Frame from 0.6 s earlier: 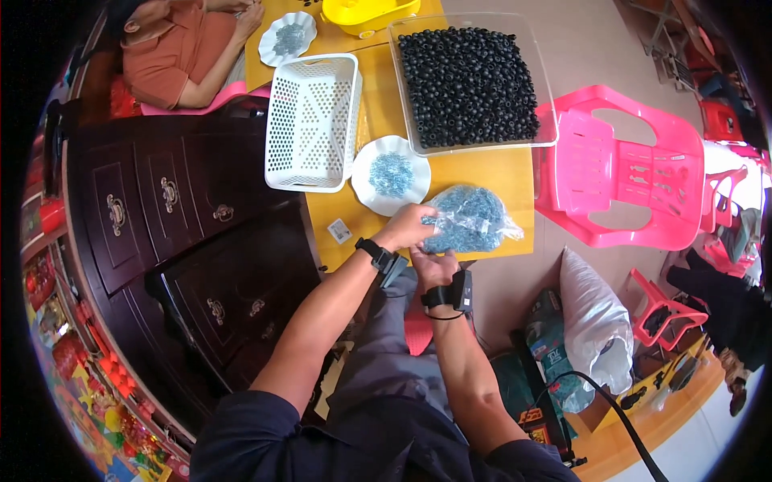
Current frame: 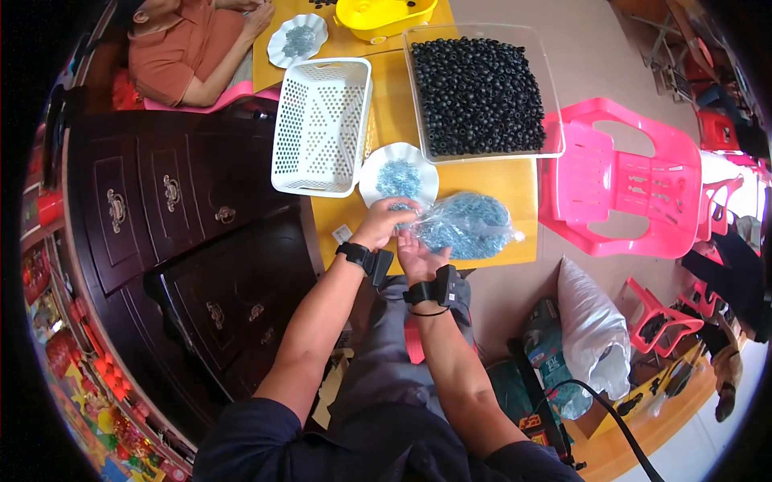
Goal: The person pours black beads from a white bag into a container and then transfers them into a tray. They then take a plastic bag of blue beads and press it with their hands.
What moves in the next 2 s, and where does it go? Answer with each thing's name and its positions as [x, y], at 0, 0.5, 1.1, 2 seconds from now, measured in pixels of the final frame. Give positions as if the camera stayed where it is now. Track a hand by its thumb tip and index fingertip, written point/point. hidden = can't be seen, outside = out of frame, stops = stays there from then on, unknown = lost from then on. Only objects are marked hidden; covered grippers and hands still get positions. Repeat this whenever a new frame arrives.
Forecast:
left hand: [413, 216]/[418, 210] [395, 182]/[394, 176] [425, 232]/[436, 231] [455, 250]/[442, 238]
right hand: [450, 246]/[420, 225] [455, 244]/[419, 222] [448, 250]/[419, 240] [452, 255]/[444, 251]

